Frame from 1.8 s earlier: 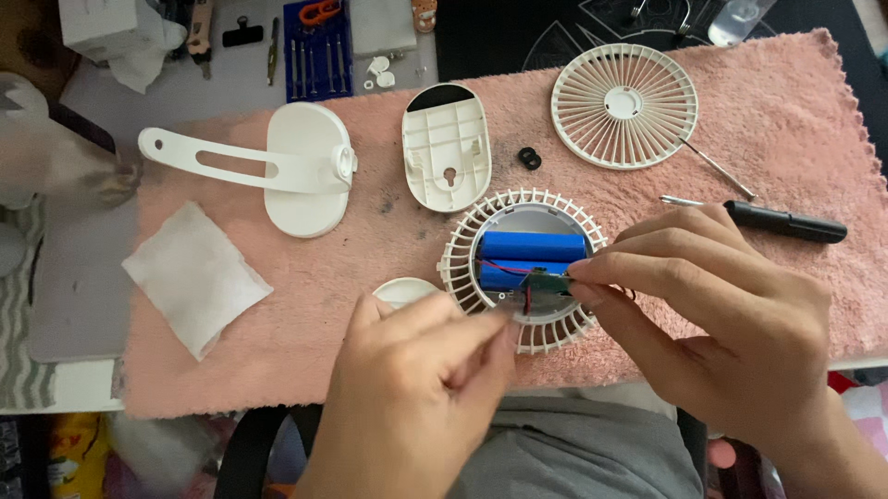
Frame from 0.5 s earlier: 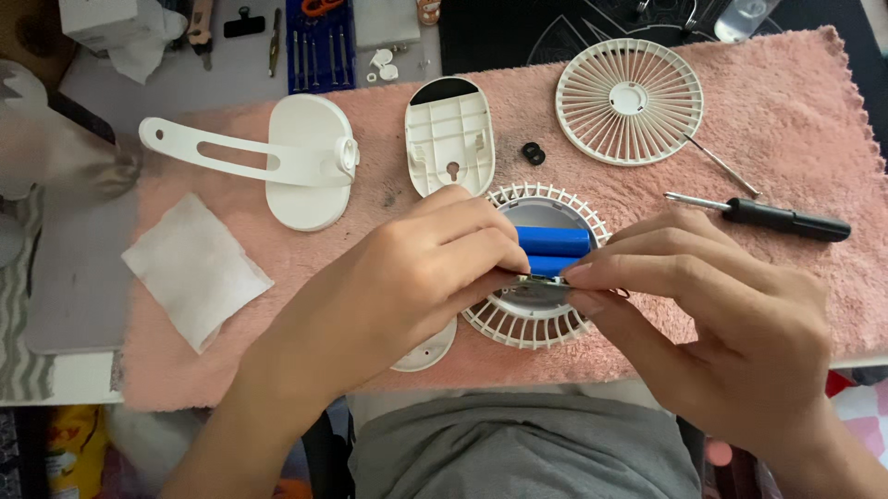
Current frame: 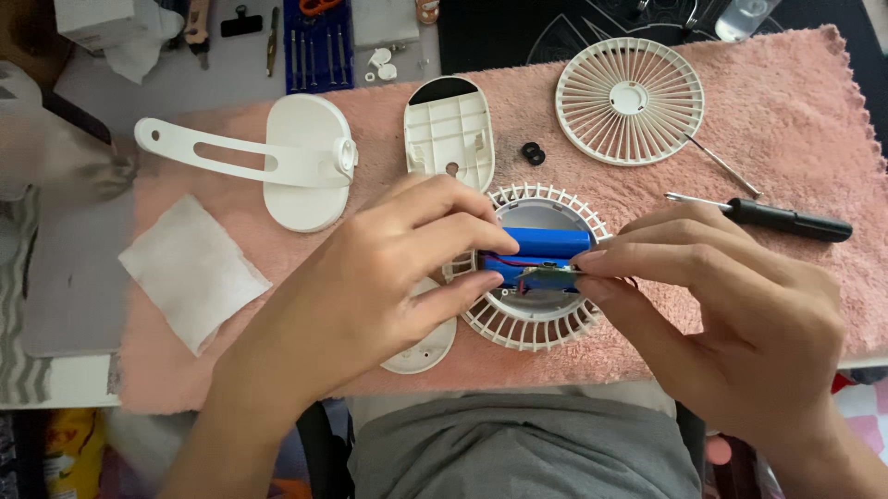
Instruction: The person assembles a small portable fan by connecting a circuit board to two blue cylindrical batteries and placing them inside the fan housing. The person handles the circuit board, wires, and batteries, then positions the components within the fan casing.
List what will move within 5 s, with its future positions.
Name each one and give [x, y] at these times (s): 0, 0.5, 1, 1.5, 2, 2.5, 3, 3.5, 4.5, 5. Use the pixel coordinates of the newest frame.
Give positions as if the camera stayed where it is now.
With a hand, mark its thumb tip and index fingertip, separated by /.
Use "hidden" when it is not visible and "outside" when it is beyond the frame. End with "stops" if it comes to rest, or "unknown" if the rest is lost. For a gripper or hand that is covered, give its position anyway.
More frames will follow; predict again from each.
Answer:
blue battery pack: [530, 269] [530, 269] [530, 269] [536, 272] [530, 267] [536, 262] [543, 262] [556, 239] [649, 175] [652, 202]
small green circuit board with wires: [549, 279] [539, 297] [532, 319] [532, 319] [532, 319] [532, 319] [532, 319] [532, 277] [556, 250] [550, 239]
left hand: [498, 280]/[512, 256] [469, 282]/[505, 225] [470, 288]/[496, 256] [484, 290]/[502, 265] [480, 298]/[511, 248] [464, 313]/[501, 244] [515, 345]/[513, 246] [510, 303]/[498, 293] [526, 250]/[525, 249] [530, 292]/[550, 211]
right hand: [578, 277]/[596, 263] [569, 313]/[566, 280] [613, 255]/[598, 234] [558, 290]/[546, 269] [572, 275]/[559, 246] [575, 270]/[583, 264] [567, 283]/[549, 250] [566, 253]/[582, 248] [576, 274]/[576, 154] [572, 244]/[585, 217]

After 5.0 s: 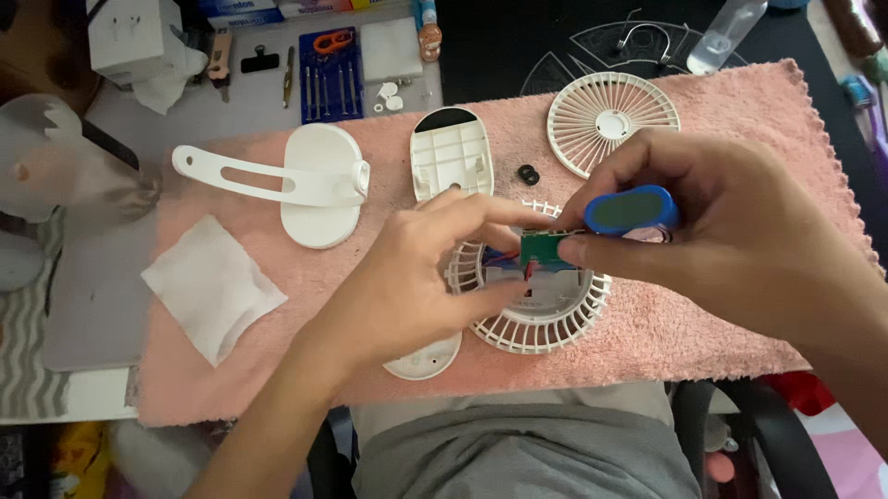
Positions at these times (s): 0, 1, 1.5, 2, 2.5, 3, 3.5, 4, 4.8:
blue battery pack: [633, 212] [606, 267] [586, 280] [593, 273] [613, 242] [599, 253] [596, 268] [598, 267] [598, 274]
small green circuit board with wires: [547, 249] [539, 279] [529, 287] [537, 282] [548, 262] [537, 276] [536, 287] stops
left hand: [531, 295]/[546, 222] [495, 272]/[524, 266] [488, 274]/[527, 265] [487, 275]/[516, 277] [533, 280]/[569, 217] [496, 292]/[560, 234] [505, 291]/[546, 226] [541, 313]/[550, 235] [501, 300]/[535, 249]
right hand: [566, 252]/[577, 228] [587, 292]/[558, 262] [585, 300]/[541, 274] [595, 294]/[545, 256] [596, 274]/[559, 232] [583, 279]/[542, 251] [594, 294]/[547, 268] [589, 295]/[549, 267] [594, 296]/[548, 276]

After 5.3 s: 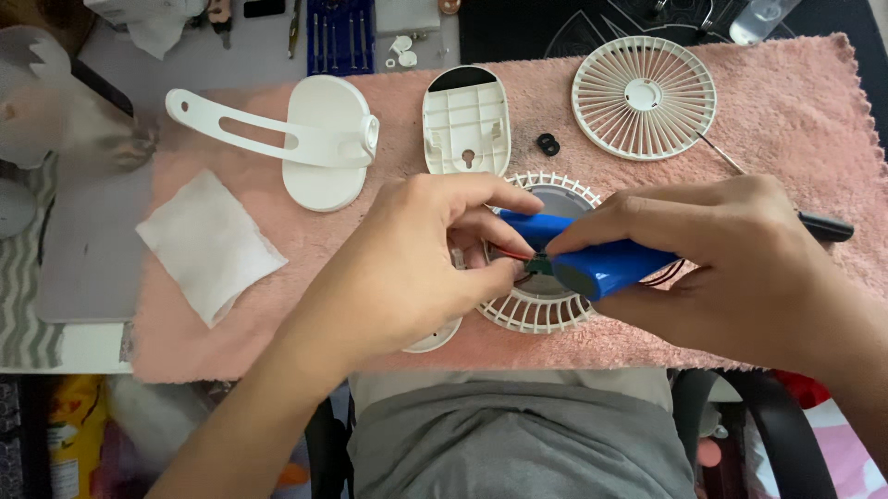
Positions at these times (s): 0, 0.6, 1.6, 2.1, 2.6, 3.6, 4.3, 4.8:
blue battery pack: [613, 266] [623, 269] [622, 271] [611, 268] [614, 266] [617, 273] [614, 269] [609, 284]
left hand: [516, 269]/[541, 216] [516, 284]/[544, 201] [497, 267]/[539, 209] [518, 283]/[548, 196] [509, 274]/[540, 189] [497, 277]/[528, 221] [517, 281]/[542, 245] [535, 274]/[547, 273]

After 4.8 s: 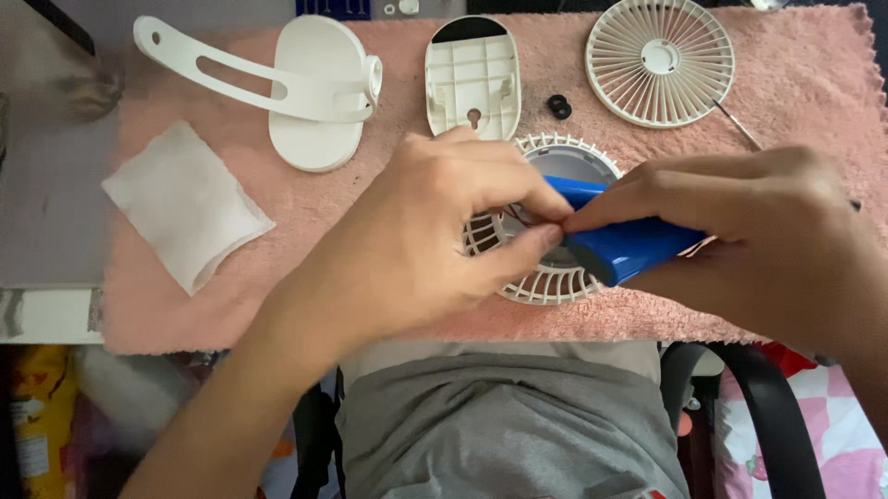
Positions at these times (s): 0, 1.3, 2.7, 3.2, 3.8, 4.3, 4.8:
blue battery pack: [631, 248] [743, 197] [612, 184] [568, 212] [564, 210] [573, 200] [579, 192]
right hand: [593, 247]/[575, 227] [717, 218]/[723, 173] [588, 222]/[565, 143] [563, 229]/[532, 172] [571, 228]/[555, 175] [573, 217]/[565, 175] [578, 209]/[572, 167]

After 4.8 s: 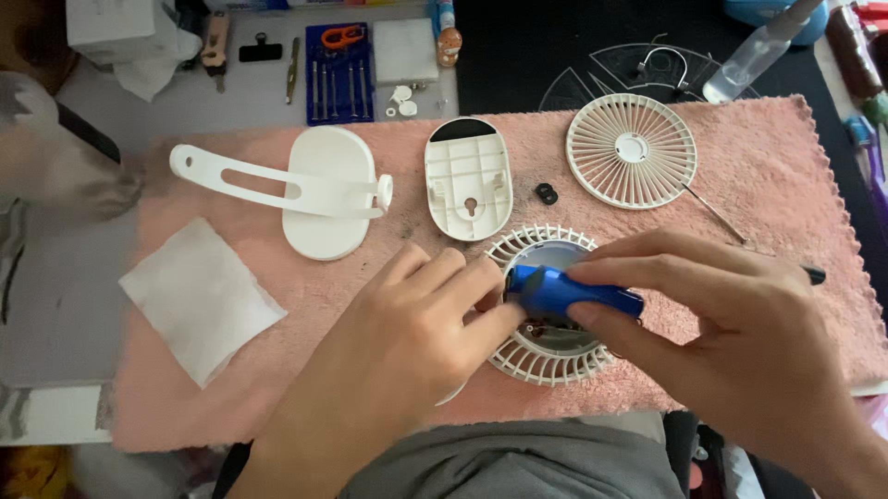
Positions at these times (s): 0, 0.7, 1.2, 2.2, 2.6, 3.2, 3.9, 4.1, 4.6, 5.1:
blue battery pack: [580, 295] [582, 296] [574, 304] [569, 308] [571, 307] [573, 309] [580, 309] [581, 307] [573, 311] [565, 311]
left hand: [477, 291]/[488, 320] [513, 307]/[503, 332] [523, 319]/[514, 334] [516, 334]/[512, 306] [517, 339]/[512, 325] [535, 374]/[530, 305] [533, 367]/[519, 299] [524, 347]/[513, 306] [513, 344]/[513, 312] [515, 339]/[518, 294]
right hand: [581, 310]/[572, 273] [581, 312]/[572, 277] [578, 310]/[561, 299] [567, 338]/[569, 315] [571, 336]/[578, 315] [567, 334]/[582, 318] [574, 334]/[589, 318] [580, 331]/[592, 315] [577, 328]/[560, 324] [562, 334]/[562, 319]

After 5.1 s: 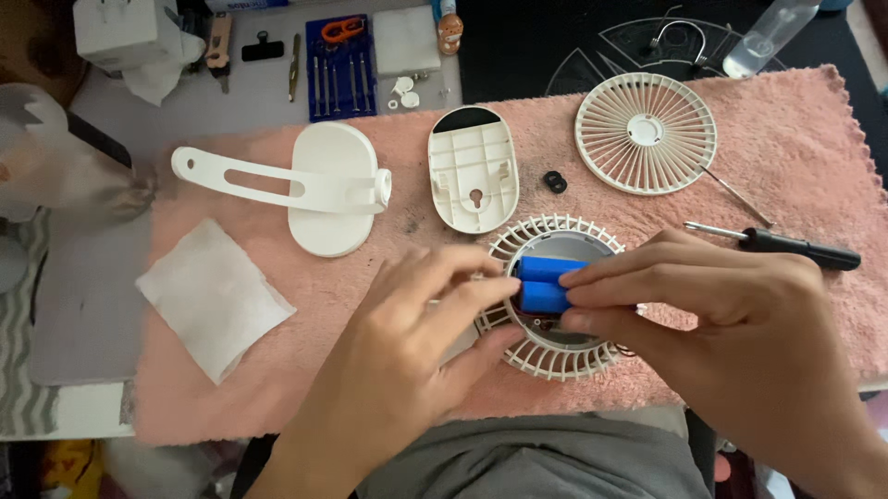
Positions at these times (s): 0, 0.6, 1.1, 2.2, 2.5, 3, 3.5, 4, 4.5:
left hand: [517, 330]/[518, 283] [522, 314]/[527, 276] [531, 307]/[529, 274] [528, 307]/[531, 284] [524, 304]/[524, 286] [533, 299]/[527, 274] [533, 289]/[535, 267] [510, 343]/[473, 291] [444, 405]/[428, 334]
right hand: [566, 324]/[566, 309] [578, 319]/[572, 293] [634, 302]/[627, 285] [629, 320]/[622, 309] [625, 311]/[620, 310] [624, 340]/[616, 295] [616, 336]/[604, 277] [672, 324]/[591, 203] [662, 361]/[518, 278]

